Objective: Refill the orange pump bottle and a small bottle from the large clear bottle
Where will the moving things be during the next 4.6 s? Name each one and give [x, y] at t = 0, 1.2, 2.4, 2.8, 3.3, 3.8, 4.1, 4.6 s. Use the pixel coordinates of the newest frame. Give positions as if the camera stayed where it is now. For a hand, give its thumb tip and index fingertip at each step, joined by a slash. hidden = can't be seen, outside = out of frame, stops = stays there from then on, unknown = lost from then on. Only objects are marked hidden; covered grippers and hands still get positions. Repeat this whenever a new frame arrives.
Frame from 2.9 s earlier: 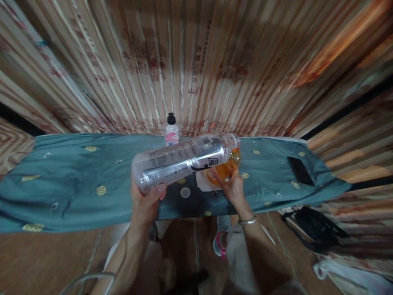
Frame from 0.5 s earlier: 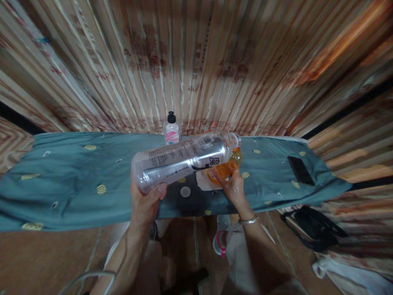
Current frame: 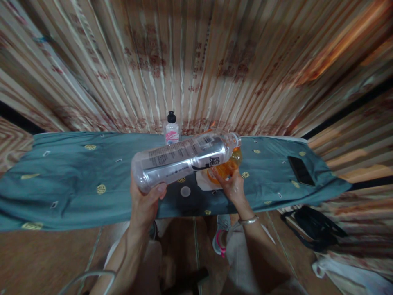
left hand: [168, 181]/[149, 155] [169, 182]/[148, 155] [170, 180]/[152, 158] [169, 180]/[152, 160] [171, 180]/[152, 158] [170, 180]/[153, 165] [169, 179]/[153, 162] [169, 179]/[153, 160]

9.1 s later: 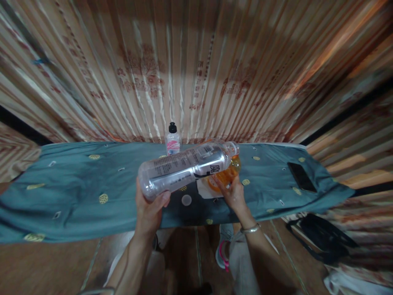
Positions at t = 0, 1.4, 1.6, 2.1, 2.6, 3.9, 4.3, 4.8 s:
left hand: [171, 188]/[155, 169] [171, 189]/[153, 169] [171, 189]/[154, 173] [170, 189]/[153, 176] [169, 189]/[155, 177] [170, 188]/[155, 174] stops

